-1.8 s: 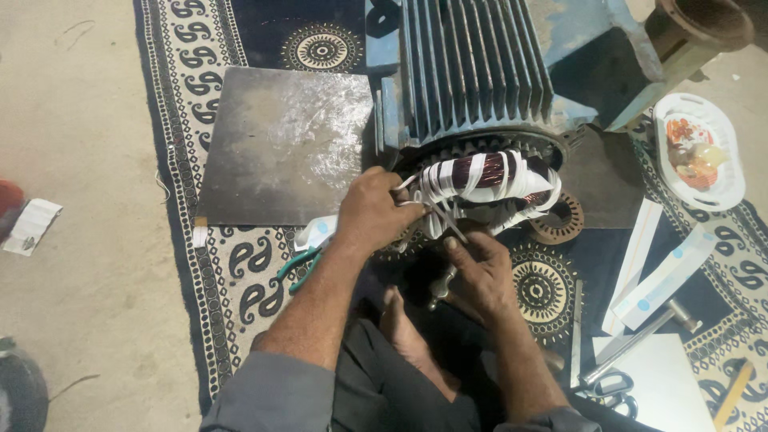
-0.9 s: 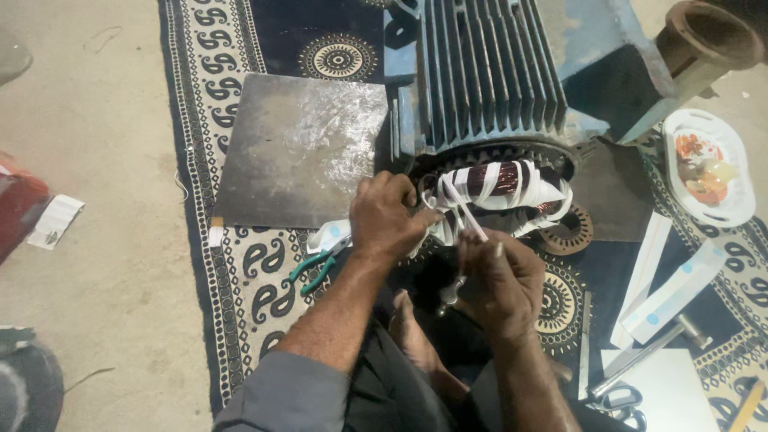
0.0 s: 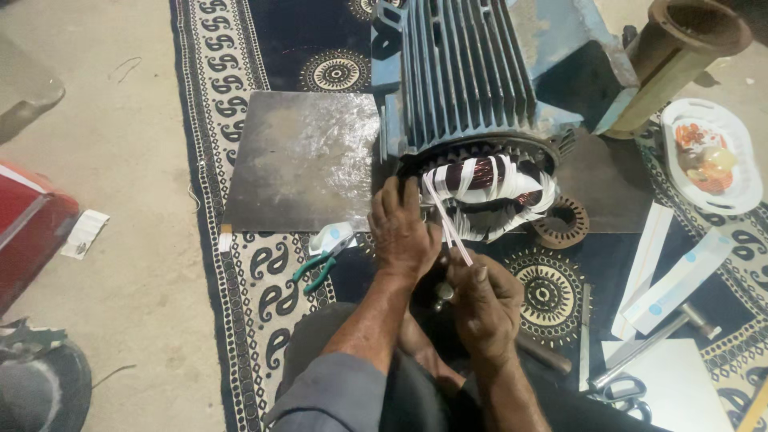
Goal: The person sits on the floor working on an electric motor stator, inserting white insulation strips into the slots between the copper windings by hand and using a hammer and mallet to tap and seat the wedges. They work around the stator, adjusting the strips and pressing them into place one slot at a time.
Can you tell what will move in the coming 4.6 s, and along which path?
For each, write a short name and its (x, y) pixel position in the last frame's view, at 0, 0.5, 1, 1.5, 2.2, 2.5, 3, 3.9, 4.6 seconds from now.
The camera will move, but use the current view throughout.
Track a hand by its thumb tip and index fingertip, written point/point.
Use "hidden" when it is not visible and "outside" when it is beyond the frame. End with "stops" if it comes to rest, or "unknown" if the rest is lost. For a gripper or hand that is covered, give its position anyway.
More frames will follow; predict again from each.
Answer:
white binding tape: (448, 222) (443, 240) (441, 249) (442, 242) (446, 226) (436, 229) (415, 246) (401, 243) (400, 245)
left hand: (431, 215)/(412, 185) (427, 181)/(394, 147) (446, 193)/(397, 145) (448, 183)/(396, 140) (412, 244)/(406, 198) (427, 256)/(444, 236) (417, 252)/(423, 239) (411, 238)/(418, 234) (409, 241)/(417, 237)
right hand: (478, 269)/(452, 280) (474, 284)/(450, 292) (470, 296)/(445, 317) (462, 290)/(442, 305) (474, 255)/(455, 283) (451, 270)/(431, 291) (421, 301)/(425, 284) (455, 221)/(457, 208) (447, 219)/(456, 200)

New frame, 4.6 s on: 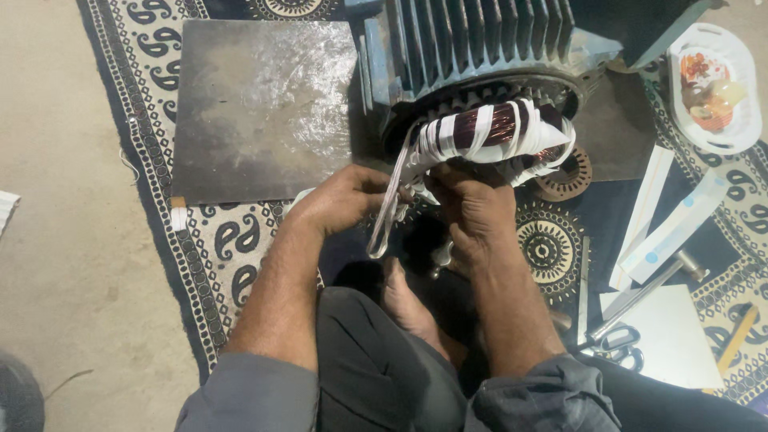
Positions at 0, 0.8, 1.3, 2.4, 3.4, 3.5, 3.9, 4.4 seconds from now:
ball-peen hammer with dark wooden handle: (458, 266) (458, 266) (458, 266) (458, 266) (458, 266) (458, 266) (458, 266) (478, 278)
white binding tape: (389, 206) (389, 199) (389, 193) (443, 186) (452, 198) (464, 193) (477, 185) (445, 194)
left hand: (399, 201)/(408, 195) (396, 205)/(404, 199) (394, 208)/(405, 200) (415, 183)/(418, 140) (415, 162)/(406, 146) (422, 174)/(417, 164) (444, 237)/(461, 228) (406, 176)/(415, 185)
right hand: (443, 173)/(454, 150) (459, 181)/(456, 174) (432, 171)/(430, 163) (446, 248)/(442, 236) (487, 251)/(466, 260) (505, 247)/(480, 251) (540, 224)/(513, 226) (481, 293)/(489, 272)

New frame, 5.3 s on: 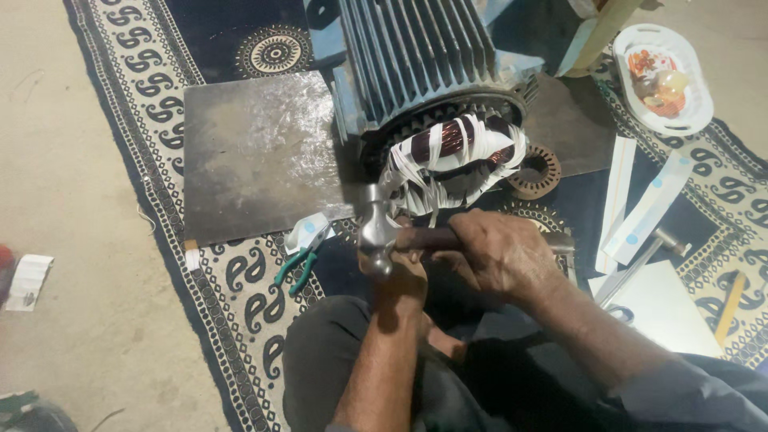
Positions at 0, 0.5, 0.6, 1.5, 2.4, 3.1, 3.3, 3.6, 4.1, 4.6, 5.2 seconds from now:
ball-peen hammer with dark wooden handle: (444, 240) (429, 203) (420, 209) (459, 283) (467, 269) (448, 257) (428, 266) (454, 269) (454, 282) (498, 247) (493, 291)
white binding tape: (406, 198) (396, 222) (391, 217) (429, 178) (346, 124) (334, 122) (342, 123) (340, 124) (350, 121) (397, 203) (388, 206)
left hand: (369, 221)/(390, 214) (375, 220)/(388, 215) (375, 218)/(388, 214) (404, 140)/(407, 149) (291, 104)/(275, 142) (284, 105)/(266, 142) (281, 108)/(261, 144) (284, 109)/(263, 146) (285, 97)/(274, 132) (361, 201)/(371, 206) (388, 225)/(393, 220)
right hand: (441, 246)/(463, 229) (407, 216)/(436, 210) (405, 220)/(433, 212) (432, 271)/(435, 272) (446, 255)/(444, 261) (412, 261)/(418, 250) (394, 266)/(402, 257) (415, 268)/(419, 257) (419, 287)/(424, 272) (473, 230)/(495, 203) (402, 188)/(391, 131)

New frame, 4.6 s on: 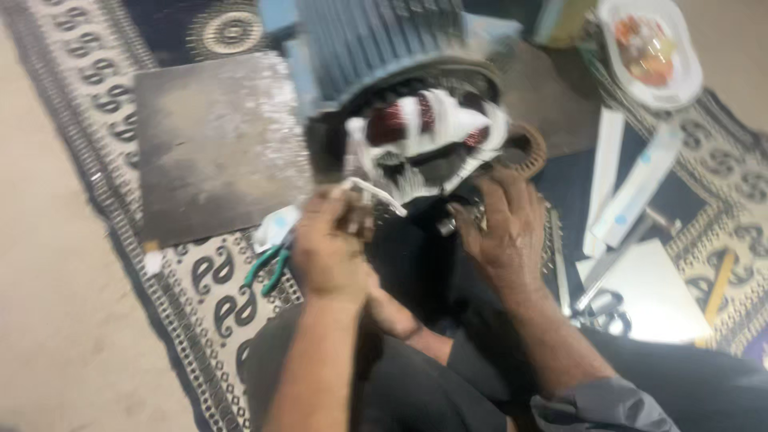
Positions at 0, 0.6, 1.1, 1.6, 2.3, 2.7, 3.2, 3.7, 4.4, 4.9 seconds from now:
ball-peen hammer with dark wooden handle: (480, 234) (499, 279) stops
white binding tape: (370, 190) (361, 193) (367, 193) (350, 191) (361, 186) stops
left hand: (329, 189)/(341, 195) (361, 214)/(367, 209) (357, 207)/(368, 210) (304, 185)/(318, 192) (328, 184)/(340, 191) stops
right hand: (455, 215)/(477, 185) (377, 173)/(360, 110) (362, 175)/(356, 104) (394, 166)/(387, 153) (397, 170)/(396, 166) (384, 167)/(379, 161) (406, 175)/(403, 176) (391, 154)/(391, 149) (399, 169)/(412, 162) (449, 124)/(451, 136)

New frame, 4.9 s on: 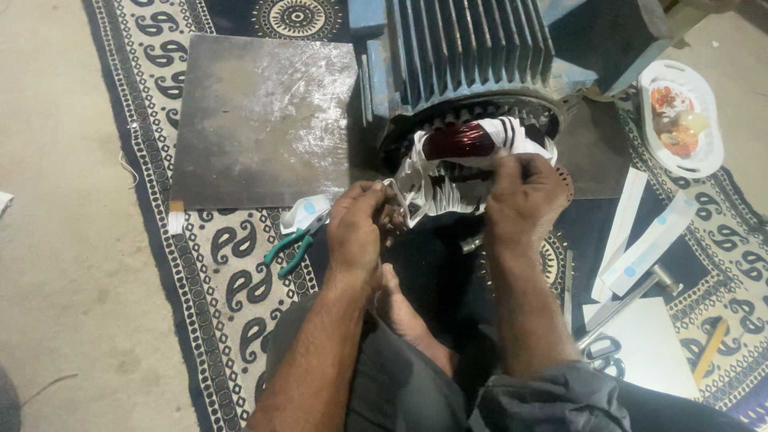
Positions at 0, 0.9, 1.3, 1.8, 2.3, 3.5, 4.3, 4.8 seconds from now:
white binding tape: (406, 194) (405, 194) (405, 196) (408, 194) (406, 190) (408, 192) (435, 184) (416, 184)
right hand: (506, 153)/(504, 165) (438, 173)/(427, 174) (445, 195)/(440, 192) (437, 184)/(431, 179) (439, 172)/(468, 153) (443, 187)/(450, 185) (458, 208)/(449, 211) (447, 195)/(444, 195)

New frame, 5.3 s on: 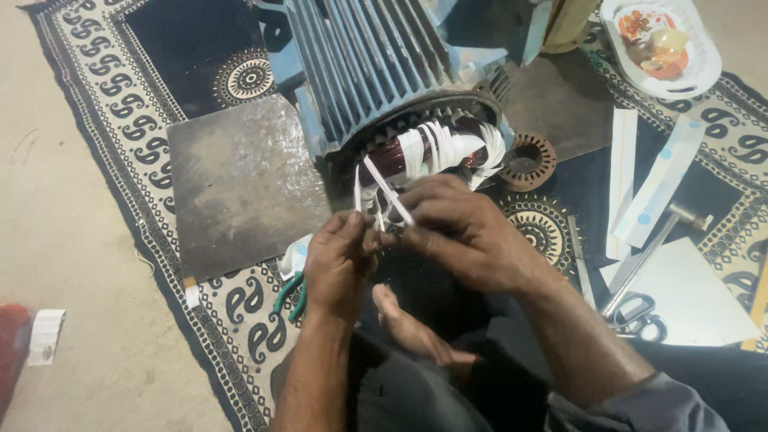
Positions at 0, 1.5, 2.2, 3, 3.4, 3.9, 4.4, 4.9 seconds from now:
ball-peen hammer with dark wooden handle: hidden hidden (508, 253) (474, 234) (419, 149) (437, 113) (450, 142) (485, 220)
white binding tape: (386, 192) (440, 205) (424, 173) (429, 168) (397, 192) (425, 173) (420, 181) (413, 187)
left hand: (350, 214)/(367, 220) (366, 187)/(342, 158) (451, 215)/(443, 217) (456, 225)/(446, 222) (451, 223)/(447, 223) (454, 216)/(450, 221) (449, 217)/(443, 219) (405, 193)/(403, 202)
right hand: (401, 216)/(403, 221) (497, 249)/(478, 270) (499, 263)/(515, 236) (486, 234)/(445, 206) (385, 167)/(319, 151) (416, 129)/(363, 106) (422, 155)/(377, 139) (478, 262)/(486, 240)

